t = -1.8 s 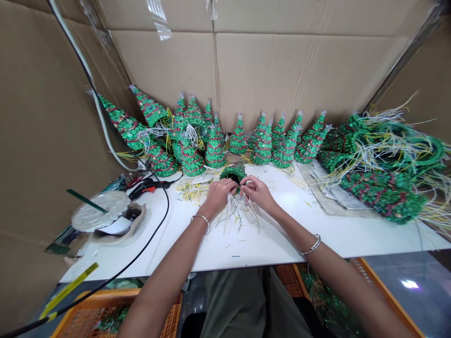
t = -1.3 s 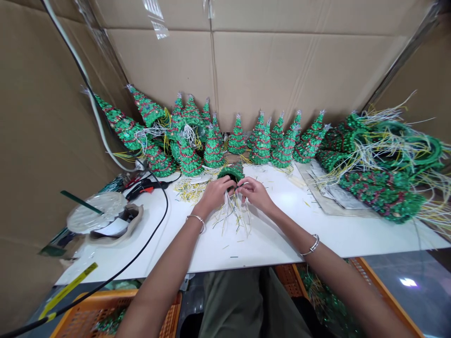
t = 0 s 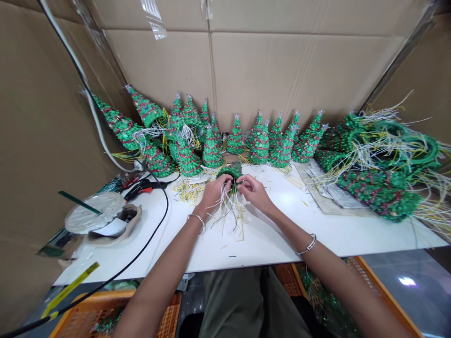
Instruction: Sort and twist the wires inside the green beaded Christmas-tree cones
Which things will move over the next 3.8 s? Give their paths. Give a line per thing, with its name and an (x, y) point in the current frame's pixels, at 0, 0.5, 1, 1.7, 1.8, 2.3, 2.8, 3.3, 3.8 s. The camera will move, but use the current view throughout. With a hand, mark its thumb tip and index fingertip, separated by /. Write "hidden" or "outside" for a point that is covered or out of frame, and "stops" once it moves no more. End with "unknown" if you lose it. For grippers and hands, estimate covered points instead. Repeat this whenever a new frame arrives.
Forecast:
left hand: (230, 182)/(232, 181) (228, 181)/(232, 181) (234, 185)/(234, 181) (227, 179)/(228, 179) (225, 177)/(226, 176) (226, 174)/(225, 174) (225, 173)/(225, 174) (219, 168)/(221, 175) (221, 171)/(221, 170)
right hand: (238, 186)/(238, 184) (235, 190)/(237, 190) (235, 188)/(239, 195) (234, 189)/(240, 195) (234, 191)/(237, 190) (230, 198)/(224, 184) (228, 202)/(221, 196) (234, 205)/(226, 202) (243, 193)/(246, 198)

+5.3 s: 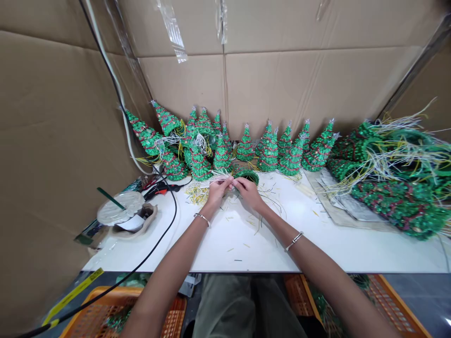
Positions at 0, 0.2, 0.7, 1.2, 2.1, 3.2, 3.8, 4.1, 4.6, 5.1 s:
left hand: (234, 178)/(231, 184) (232, 176)/(230, 178) (222, 173)/(222, 175) (210, 170)/(212, 174) (225, 174)/(226, 175) (221, 174)/(221, 172) (214, 173)/(212, 173) (221, 175)/(217, 177) (225, 174)/(226, 176) (221, 172)/(221, 174)
right hand: (235, 182)/(232, 188) (238, 180)/(235, 185) (241, 180)/(239, 186) (245, 179)/(243, 186) (241, 182)/(240, 190) stops

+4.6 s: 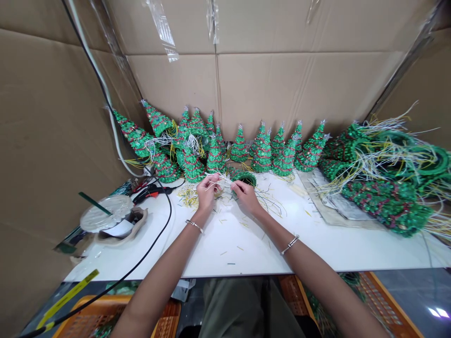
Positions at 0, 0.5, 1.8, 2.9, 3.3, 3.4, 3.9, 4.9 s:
left hand: (218, 176)/(219, 178) (213, 173)/(214, 176) (212, 173)/(212, 176) (212, 175)/(213, 175) (202, 170)/(201, 173) (198, 169)/(200, 174) (219, 178)/(220, 177) (220, 179)/(218, 176)

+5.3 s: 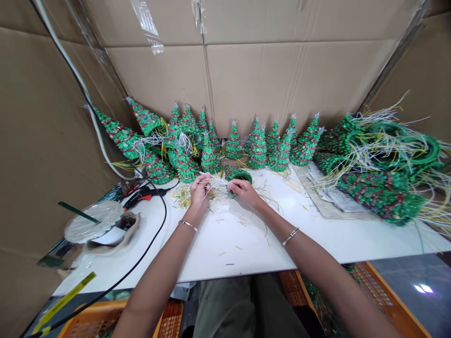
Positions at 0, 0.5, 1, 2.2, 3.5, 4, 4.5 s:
left hand: (210, 178)/(207, 176) (197, 172)/(194, 174) (219, 181)/(219, 179) (210, 176)/(207, 175) (191, 168)/(192, 172) (217, 181)/(216, 182) (219, 182)/(218, 180)

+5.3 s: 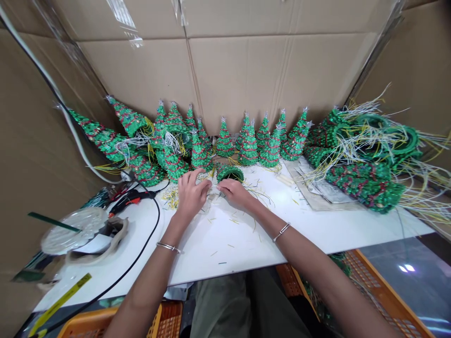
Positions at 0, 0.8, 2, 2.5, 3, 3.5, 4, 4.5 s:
left hand: (208, 185)/(211, 186) (193, 176)/(196, 177) (225, 186)/(227, 190) (227, 188)/(229, 191) (226, 187)/(226, 194) (226, 187)/(225, 191) (226, 186)/(227, 193) (174, 302)/(187, 291)
right hand: (217, 187)/(218, 194) (221, 178)/(221, 186) (217, 185)/(219, 187) (216, 185)/(219, 188) (215, 183)/(221, 191) (215, 184)/(221, 191) (216, 182)/(220, 190) (223, 177)/(222, 186)

